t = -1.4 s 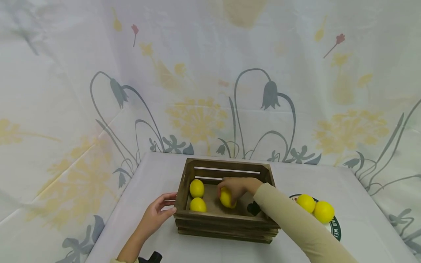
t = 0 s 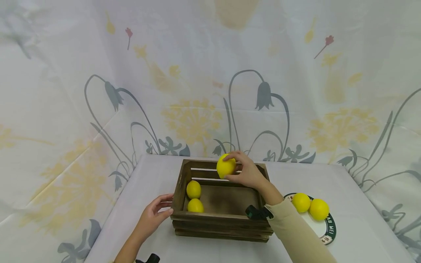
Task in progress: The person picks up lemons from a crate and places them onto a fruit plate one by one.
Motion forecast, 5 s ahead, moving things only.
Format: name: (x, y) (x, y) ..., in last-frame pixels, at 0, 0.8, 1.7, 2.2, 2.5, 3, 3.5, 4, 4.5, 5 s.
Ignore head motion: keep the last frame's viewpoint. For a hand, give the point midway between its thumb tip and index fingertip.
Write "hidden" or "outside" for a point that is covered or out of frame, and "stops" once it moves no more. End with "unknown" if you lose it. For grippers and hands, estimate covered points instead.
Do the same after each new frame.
yellow lemon: (226, 167) (247, 160) (273, 169) (288, 177) (294, 184) (298, 193) (297, 202) (294, 208) (294, 213) (293, 214)
right hand: (226, 169) (247, 162) (273, 170) (287, 177) (293, 183) (297, 191) (297, 197) (295, 204) (295, 208) (301, 205)

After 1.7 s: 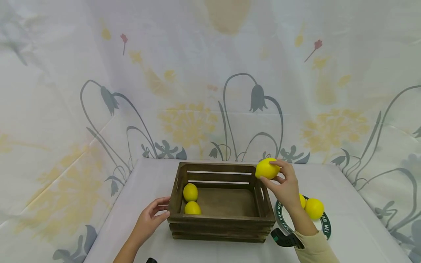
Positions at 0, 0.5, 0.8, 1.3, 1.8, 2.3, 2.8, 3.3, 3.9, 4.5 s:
yellow lemon: (267, 169) (282, 176) (288, 183) (292, 192) (292, 201) (289, 208) (289, 212) stops
right hand: (268, 170) (281, 177) (287, 183) (292, 191) (292, 197) (291, 204) (291, 208) (297, 204) (299, 193) (298, 183)

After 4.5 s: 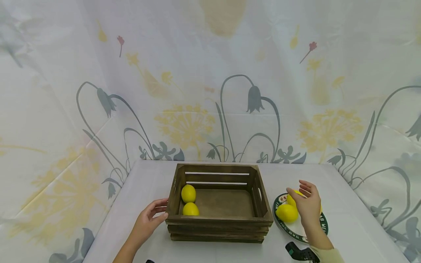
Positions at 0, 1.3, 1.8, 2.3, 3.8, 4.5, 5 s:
yellow lemon: (191, 210) (191, 210) (191, 210) (191, 210) (191, 210) (191, 210) (210, 211)
right hand: (295, 183) (282, 163) (268, 157) (252, 154) (211, 181) (196, 205) (211, 214)

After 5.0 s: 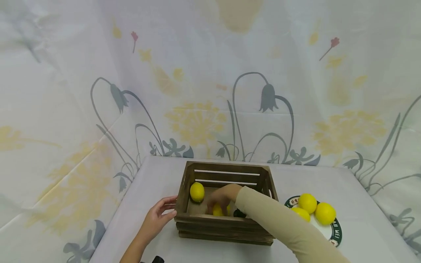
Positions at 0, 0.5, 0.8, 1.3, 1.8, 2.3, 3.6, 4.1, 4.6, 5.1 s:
yellow lemon: (219, 210) (235, 203) (226, 194) (227, 177) (237, 168) (254, 174) (294, 197) (303, 207) (313, 215) (318, 224)
right hand: (220, 214) (233, 204) (225, 195) (224, 176) (234, 168) (249, 173) (291, 194) (300, 204) (309, 211) (316, 219)

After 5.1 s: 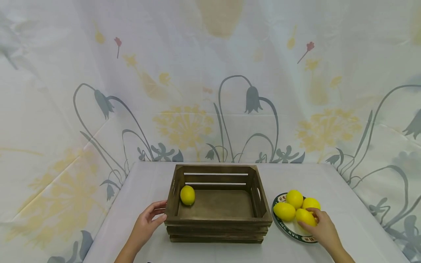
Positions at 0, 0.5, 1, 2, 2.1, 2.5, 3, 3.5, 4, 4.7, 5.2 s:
right hand: (303, 214) (307, 214) (307, 201) (292, 182) (289, 181) (279, 172) (267, 162) (250, 156) (231, 159) (204, 173) (196, 186)

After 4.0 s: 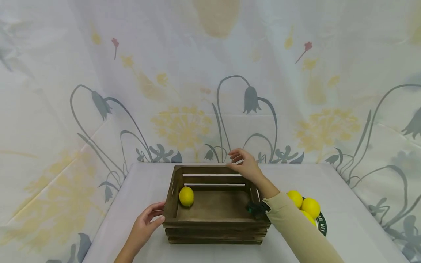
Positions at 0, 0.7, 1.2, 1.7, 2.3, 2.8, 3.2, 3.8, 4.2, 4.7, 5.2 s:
yellow lemon: (186, 197) (186, 197) (186, 197) (186, 196) (201, 203) (214, 203) (207, 189) (217, 176) (225, 176) (239, 177) (260, 179)
right hand: (229, 159) (202, 174) (195, 187) (192, 196) (203, 203) (214, 204) (207, 191) (215, 176) (224, 177) (238, 177) (259, 178)

